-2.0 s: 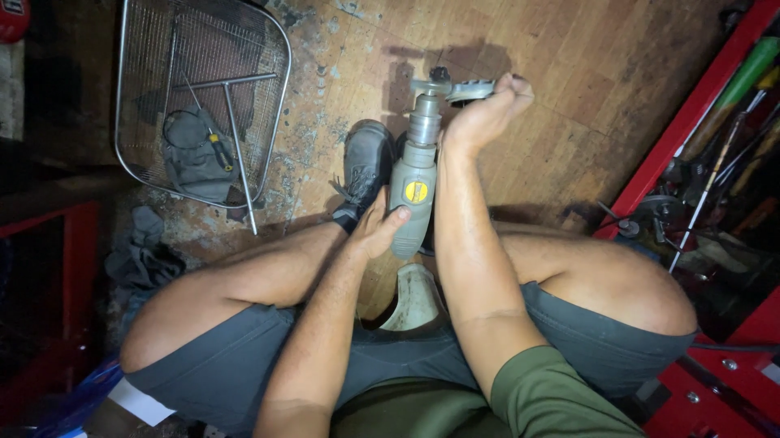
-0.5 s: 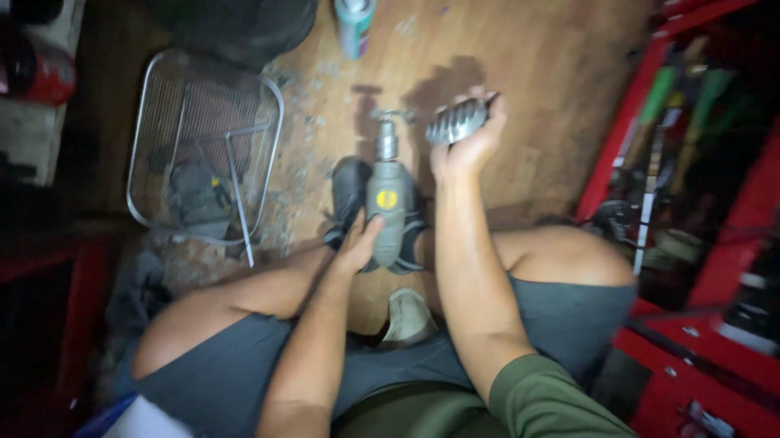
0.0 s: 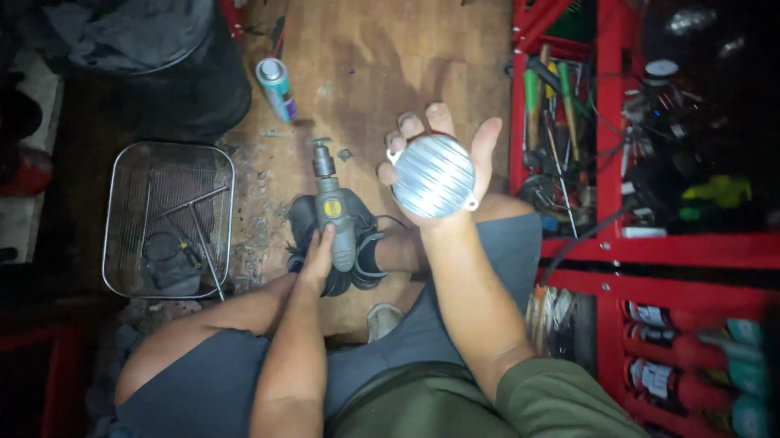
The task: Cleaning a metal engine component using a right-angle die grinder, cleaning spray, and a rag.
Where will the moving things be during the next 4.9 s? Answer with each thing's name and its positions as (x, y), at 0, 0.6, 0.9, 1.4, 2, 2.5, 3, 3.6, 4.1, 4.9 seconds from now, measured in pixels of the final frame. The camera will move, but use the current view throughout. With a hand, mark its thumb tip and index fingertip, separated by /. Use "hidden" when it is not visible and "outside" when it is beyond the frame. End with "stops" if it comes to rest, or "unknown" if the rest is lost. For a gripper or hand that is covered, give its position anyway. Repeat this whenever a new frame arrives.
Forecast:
grey power drill with wire wheel: (333, 209) (330, 207) (335, 212) (343, 217) (359, 211) (368, 211) (365, 210) (355, 217) stops
round finned metal engine cover: (433, 176) (466, 214) (447, 192) (397, 156) (378, 124) (375, 118) (288, 140) (288, 140) (351, 125) (350, 143)
left hand: (338, 218)/(324, 227) (337, 218)/(324, 222) (346, 223)/(327, 225) (347, 230)/(331, 233) (356, 233)/(350, 226) (365, 232)/(351, 227) (361, 230)/(341, 228) (353, 237)/(341, 224) (353, 235)/(338, 230) (356, 229)/(342, 230)
right hand: (498, 126)/(436, 108) (533, 157)/(466, 133) (514, 152)/(447, 149) (425, 133)/(405, 134) (400, 116)/(397, 109) (390, 120)/(399, 104) (407, 121)/(412, 115) (309, 168)/(300, 124) (358, 140)/(365, 132) (364, 151)/(363, 148)

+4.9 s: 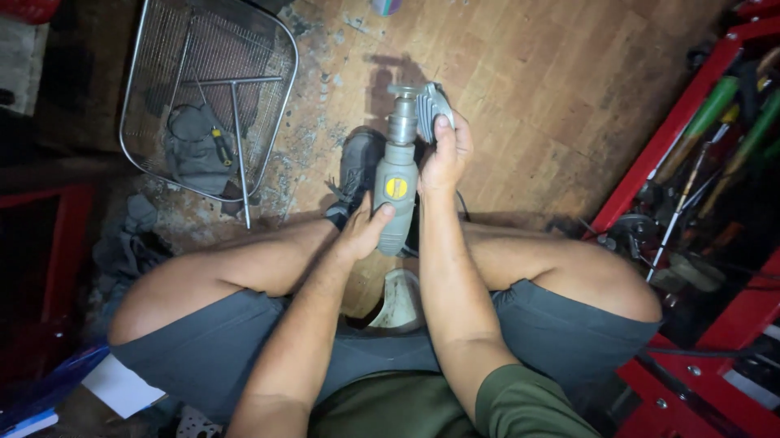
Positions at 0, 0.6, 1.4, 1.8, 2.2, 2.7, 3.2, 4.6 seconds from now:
grey power drill with wire wheel: (396, 179) (401, 178) (398, 177) (402, 177) (398, 175) (396, 173) (396, 172) (360, 170)
round finned metal engine cover: (433, 112) (432, 99) (427, 103) (439, 106) (430, 108) (425, 102) (423, 97) (659, 363)
left hand: (396, 205)/(379, 189) (397, 205)/(384, 192) (397, 204)/(385, 190) (393, 204)/(385, 195) (394, 200)/(375, 187) (395, 199)/(378, 185) (393, 199)/(383, 189) (367, 196)/(350, 184)
right hand: (442, 117)/(442, 111) (430, 116)/(433, 109) (430, 115)/(429, 106) (460, 113)/(454, 101) (450, 113)/(440, 105) (438, 109)/(433, 100) (428, 107)/(425, 97) (686, 298)/(686, 253)

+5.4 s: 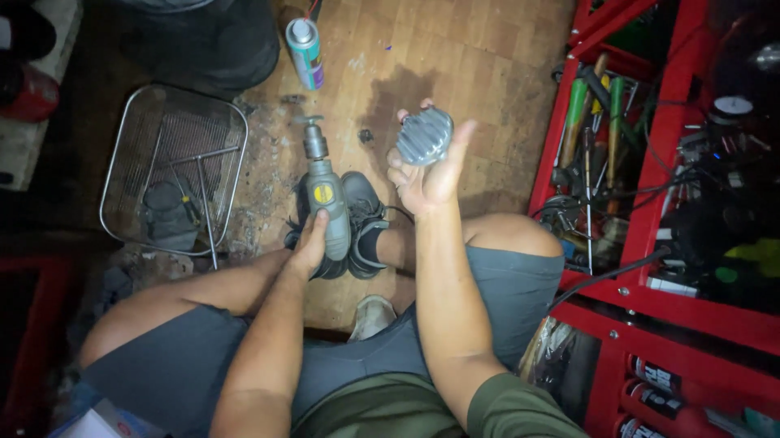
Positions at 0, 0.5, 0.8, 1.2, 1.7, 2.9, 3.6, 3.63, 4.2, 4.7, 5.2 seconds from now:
grey power drill with wire wheel: (323, 193) (340, 192) (346, 192) (354, 187) (360, 186) (357, 186) (361, 184) (360, 182) (337, 177) (320, 167) (323, 182)
round finned metal engine cover: (424, 136) (411, 123) (398, 130) (373, 129) (376, 121) (364, 117) (368, 121) (370, 120) (400, 105) (436, 140) (391, 123)
left hand: (330, 206)/(319, 210) (346, 205)/(330, 212) (347, 205)/(333, 211) (352, 202)/(341, 206) (351, 202)/(344, 209) (354, 198)/(337, 205) (352, 200)/(345, 208) (352, 200)/(345, 208) (339, 192)/(325, 200) (343, 194)/(320, 194) (343, 205)/(321, 203)
right hand: (484, 125)/(432, 100) (433, 122)/(411, 94) (435, 107)/(383, 111) (392, 114)/(378, 132) (408, 112)/(381, 129) (388, 109)/(370, 130) (380, 115)/(376, 133) (381, 114)/(377, 133) (457, 90)/(403, 101) (520, 142)/(439, 140) (440, 111)/(394, 121)

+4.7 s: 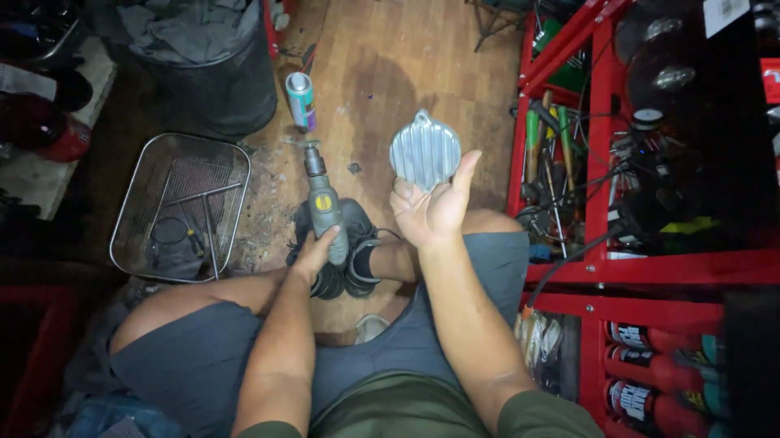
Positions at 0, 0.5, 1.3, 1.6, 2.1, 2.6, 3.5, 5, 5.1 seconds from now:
grey power drill with wire wheel: (323, 203) (326, 217) (342, 213) (341, 211) (338, 210) (329, 194) (323, 208) stops
round finned metal engine cover: (424, 152) (385, 153) (343, 142) (342, 142) (352, 137) (377, 153) (257, 141) (300, 133) (324, 136)
left hand: (346, 223)/(324, 229) (346, 233)/(324, 237) (352, 234)/(333, 239) (350, 233)/(330, 237) (345, 231)/(333, 240) (337, 229)/(323, 229) (234, 132)/(210, 107) (285, 127)/(272, 100) (307, 124)/(305, 104)
right hand: (489, 146)/(426, 152) (424, 138)/(386, 152) (360, 132)/(348, 146) (360, 134)/(347, 147) (376, 122)/(364, 141) (427, 140)/(382, 154) (311, 151)/(277, 130) (296, 122)/(280, 93) (313, 124)/(303, 96)

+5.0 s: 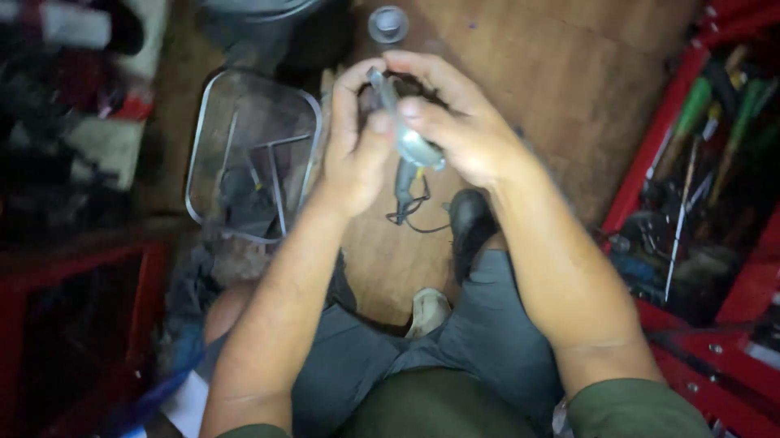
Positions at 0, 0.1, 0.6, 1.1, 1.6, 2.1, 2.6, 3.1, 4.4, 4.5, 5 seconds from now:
grey power drill with wire wheel: (407, 180) (407, 180) (468, 140) (442, 166) (381, 203) (402, 184) (436, 213) (435, 217) (436, 210) stops
round finned metal engine cover: (406, 125) (436, 129) (703, 74) (730, 78) (567, 101) (496, 153) (500, 135) (496, 124) (489, 114) (489, 114) (490, 122)
left hand: (390, 118)/(377, 68) (420, 117)/(418, 75) (463, 160)/(462, 121) (439, 186)/(422, 158) (399, 237)/(363, 228) (412, 239)/(381, 209) (427, 246)/(422, 224) (429, 243)/(421, 226) (435, 237)/(427, 220) (435, 237)/(426, 220) (427, 240)/(420, 225)
right hand: (405, 113)/(390, 62) (427, 116)/(418, 64) outside/(723, 36) outside/(744, 30) (616, 82)/(584, 52) (524, 144)/(499, 147) (521, 133)/(507, 128) (508, 119)/(501, 117) (490, 107)/(511, 105) (492, 107)/(510, 104) (504, 114)/(504, 104)

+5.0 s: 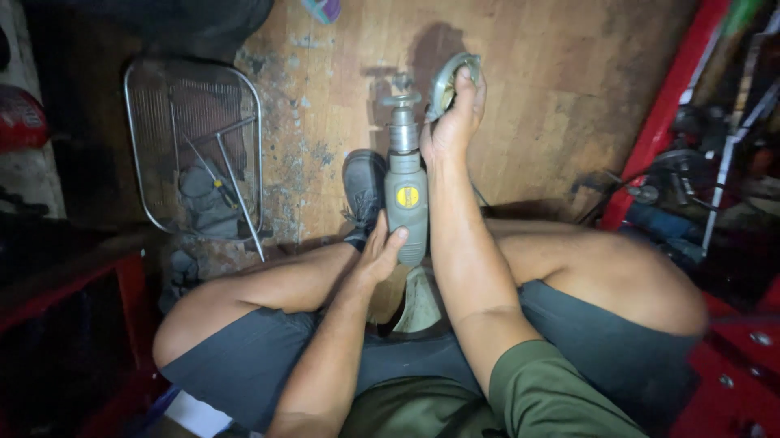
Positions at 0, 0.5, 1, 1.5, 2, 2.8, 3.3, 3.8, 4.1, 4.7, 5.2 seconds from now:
grey power drill with wire wheel: (406, 190) (343, 155) (342, 148) (323, 197) stops
round finned metal engine cover: (451, 85) (551, 214) (584, 335) outside outside outside (26, 281) (128, 120) (125, 108) (91, 115) (29, 129)
teal aerosol spray can: (322, 8) (322, 8) (322, 8) (322, 8) (322, 8) (293, 37) (292, 143) (266, 332) (246, 369) (233, 397) (237, 421)
left hand: (401, 231)/(395, 208) (368, 185)/(354, 186) (337, 171)/(330, 154) outside/(23, 434) outside/(24, 394) outside outside (47, 112)/(91, 70) (38, 99)/(84, 50) (7, 110)/(24, 38) outside
right hand: (466, 75)/(466, 57) (613, 208)/(549, 146) (689, 338)/(556, 256) outside/(125, 302) outside (286, 40)/outside (311, 116)/(333, 46) (271, 313)/(206, 304) (253, 335)/(178, 336) (245, 363)/(162, 375) (243, 379)/(155, 396)

